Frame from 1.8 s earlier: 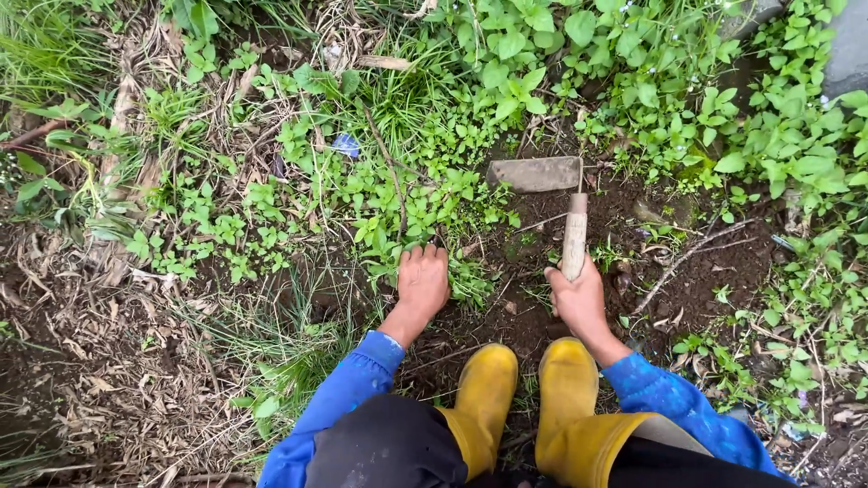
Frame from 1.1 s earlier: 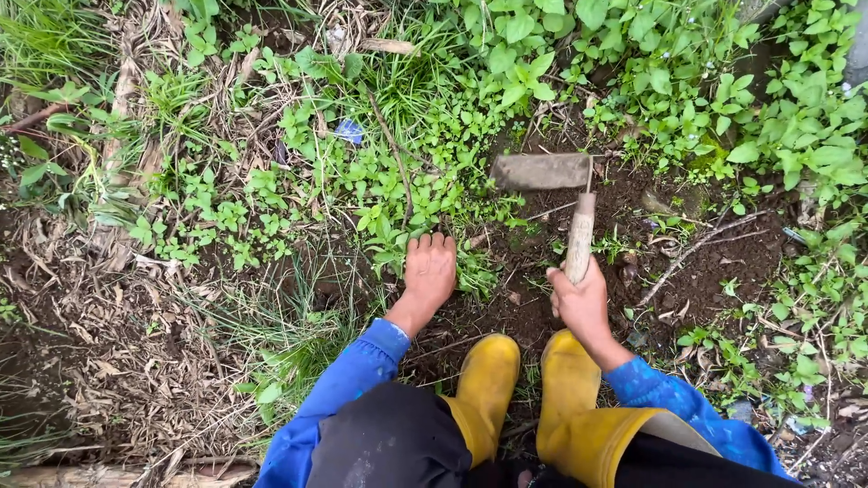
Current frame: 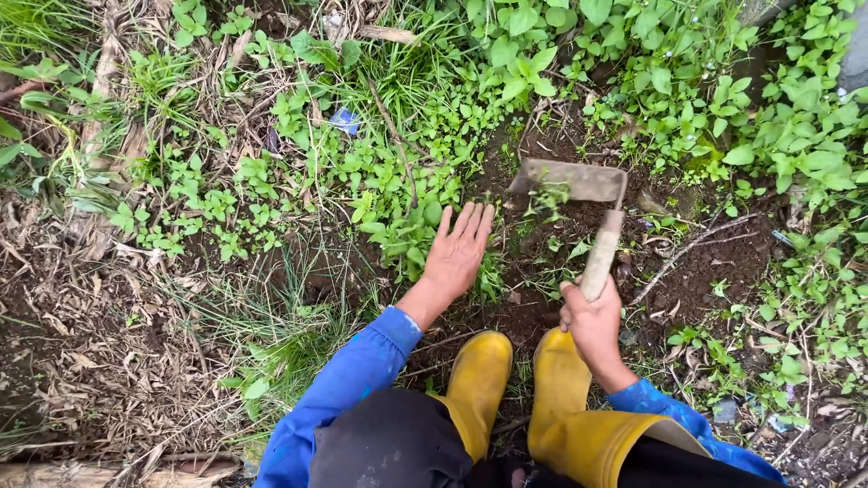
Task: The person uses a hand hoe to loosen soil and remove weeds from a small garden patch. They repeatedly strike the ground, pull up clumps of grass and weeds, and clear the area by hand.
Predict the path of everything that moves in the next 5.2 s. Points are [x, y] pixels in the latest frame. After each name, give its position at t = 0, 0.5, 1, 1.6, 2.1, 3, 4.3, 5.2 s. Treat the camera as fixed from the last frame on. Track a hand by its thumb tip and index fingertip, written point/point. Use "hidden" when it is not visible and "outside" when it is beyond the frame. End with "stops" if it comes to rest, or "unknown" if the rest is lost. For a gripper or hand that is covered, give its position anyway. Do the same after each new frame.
hand hoe with wooden handle: [612, 220] [570, 228] [569, 228] [579, 159] [543, 167] [520, 165] [475, 175] [484, 185]
bunch of green weeds: [427, 251] [409, 254] [412, 224] [409, 223] [398, 255] [361, 286] stops
left hand: [465, 258]/[489, 211] [429, 269]/[440, 249] [442, 222]/[482, 172] [434, 215]/[439, 208] [414, 248]/[421, 242] [371, 285]/[376, 277] [376, 283]/[377, 280] [378, 282]/[378, 279]
right hand: [564, 285]/[576, 283] [542, 296]/[554, 294] [538, 294]/[548, 292] [544, 236]/[554, 232] [518, 244]/[525, 238] [489, 245]/[497, 239] [460, 251]/[468, 245] [470, 261]/[480, 255]

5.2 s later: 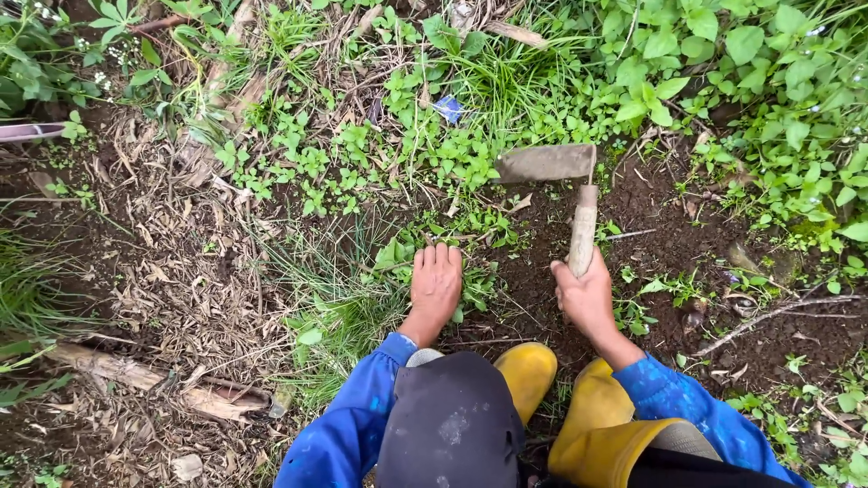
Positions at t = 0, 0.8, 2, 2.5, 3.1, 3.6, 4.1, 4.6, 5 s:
hand hoe with wooden handle: [587, 195] [606, 206] [642, 225] [642, 228] [643, 227] [637, 215] [637, 227] stops
bunch of green weeds: [431, 270] [435, 269] [455, 242] [443, 238] [446, 224] [452, 235] [455, 199] [461, 245] [462, 218]
left hand: [450, 265]/[451, 262] [450, 268]/[452, 261] [478, 243]/[497, 219] [461, 230]/[476, 186] [460, 217]/[466, 205] [472, 235]/[483, 207] [478, 184]/[475, 175] [478, 236]/[487, 225] [485, 198]/[492, 179]
right hand: [553, 266]/[563, 263] [566, 274]/[573, 272] [594, 282]/[605, 282] [595, 283]/[605, 282] [599, 282]/[608, 281] [594, 276]/[605, 275] [598, 282]/[607, 282] stops

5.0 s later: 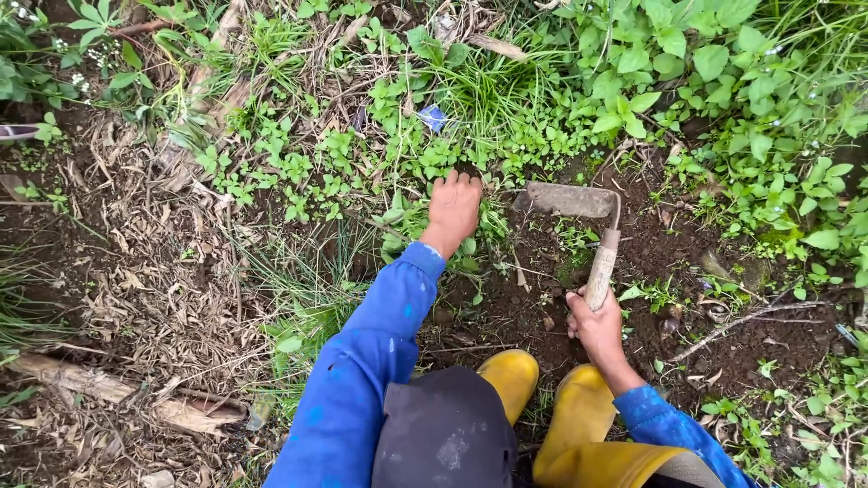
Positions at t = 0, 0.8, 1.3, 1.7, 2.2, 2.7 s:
hand hoe with wooden handle: [610, 239] [610, 239] [608, 239] [607, 241] [567, 196] [559, 184]
bunch of green weeds: [441, 228] [426, 201] [435, 279] [440, 247] [437, 261] [440, 261]
left hand: [464, 209]/[470, 190] [443, 187]/[440, 160] [444, 270]/[453, 256] [460, 232]/[471, 200] [471, 262]/[474, 231] [474, 256]/[475, 232]
right hand: [572, 295]/[583, 293] [572, 295]/[583, 294] [572, 296]/[582, 294] [569, 297]/[580, 294] [546, 264]/[554, 255] [543, 254]/[558, 237]

